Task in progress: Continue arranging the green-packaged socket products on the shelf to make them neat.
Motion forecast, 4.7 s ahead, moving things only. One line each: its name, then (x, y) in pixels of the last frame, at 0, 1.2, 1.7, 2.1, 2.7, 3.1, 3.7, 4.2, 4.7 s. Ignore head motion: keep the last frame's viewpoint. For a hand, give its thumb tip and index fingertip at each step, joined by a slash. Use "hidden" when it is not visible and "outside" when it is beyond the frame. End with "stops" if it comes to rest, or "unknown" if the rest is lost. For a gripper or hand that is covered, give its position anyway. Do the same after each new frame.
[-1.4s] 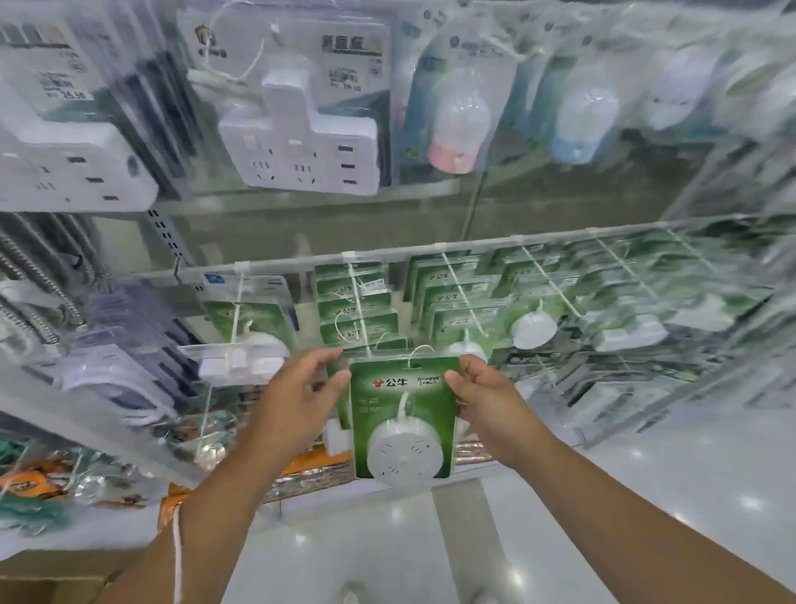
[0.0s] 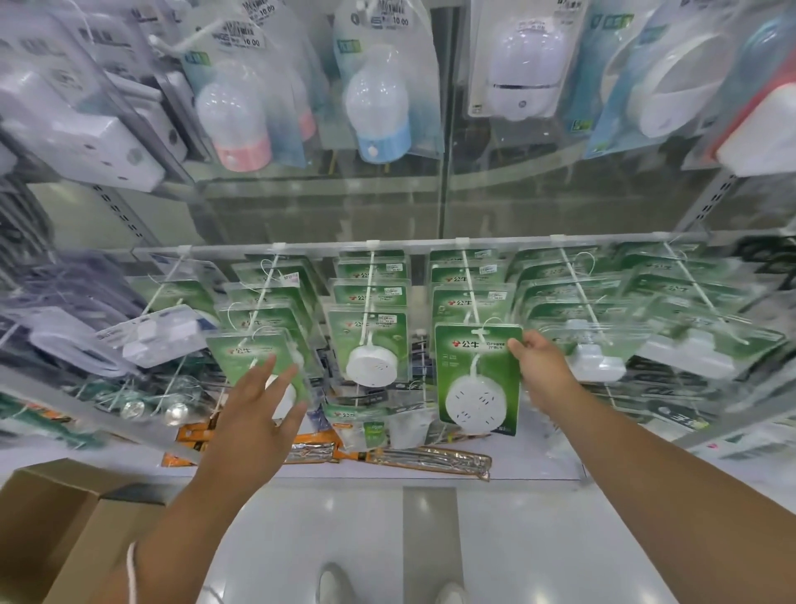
green-carded round socket pack: (478, 380) (476, 354) stops
white multi-outlet adapter pack: (159, 336) (159, 336) (155, 334) (173, 340) (154, 395) (167, 388) (172, 406) (162, 390) (165, 368)
green-carded round socket pack: (177, 298) (177, 298) (177, 298) (177, 298) (180, 312) (155, 339) (78, 432) (3, 504) (23, 478)
left hand: (303, 404)/(294, 370) (111, 350)/(110, 319) (97, 324)/(105, 301) (112, 319)/(120, 299) (134, 294)/(151, 275) (110, 315)/(131, 308) (26, 394)/(51, 391) outside outside
right hand: (508, 340)/(510, 337) (204, 411)/(232, 376) (136, 326)/(152, 296) (173, 323)/(173, 323) (163, 350)/(162, 359) (169, 348)/(162, 355) (162, 360)/(163, 371) (152, 346)/(146, 356) (153, 338)/(153, 329)

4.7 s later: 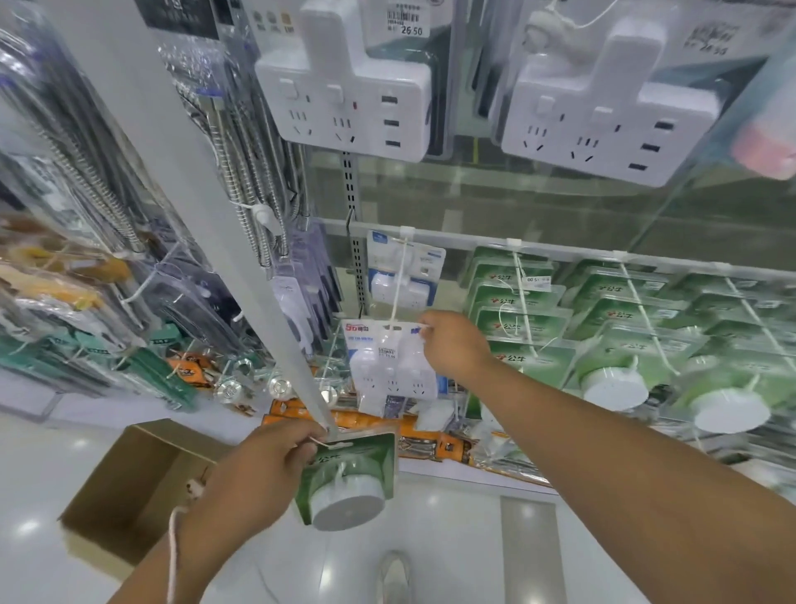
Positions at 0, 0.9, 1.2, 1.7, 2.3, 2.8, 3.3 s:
white multi-outlet adapter pack: (392, 359) (404, 292) stops
green-carded round socket pack: (348, 479) (453, 426) (574, 456) (724, 467) (664, 421) (660, 402) (672, 409)
left hand: (314, 440)/(330, 444) (426, 381)/(442, 384) (558, 395)/(573, 398) (721, 396)/(712, 372) (625, 376)/(626, 376) (621, 362)/(619, 364) (648, 414)/(621, 366)
right hand: (430, 332)/(417, 320) (456, 288)/(449, 274) (616, 351)/(595, 360) (771, 430)/(757, 432) (709, 386)/(695, 375) (704, 366)/(695, 367) (742, 425)/(727, 403)

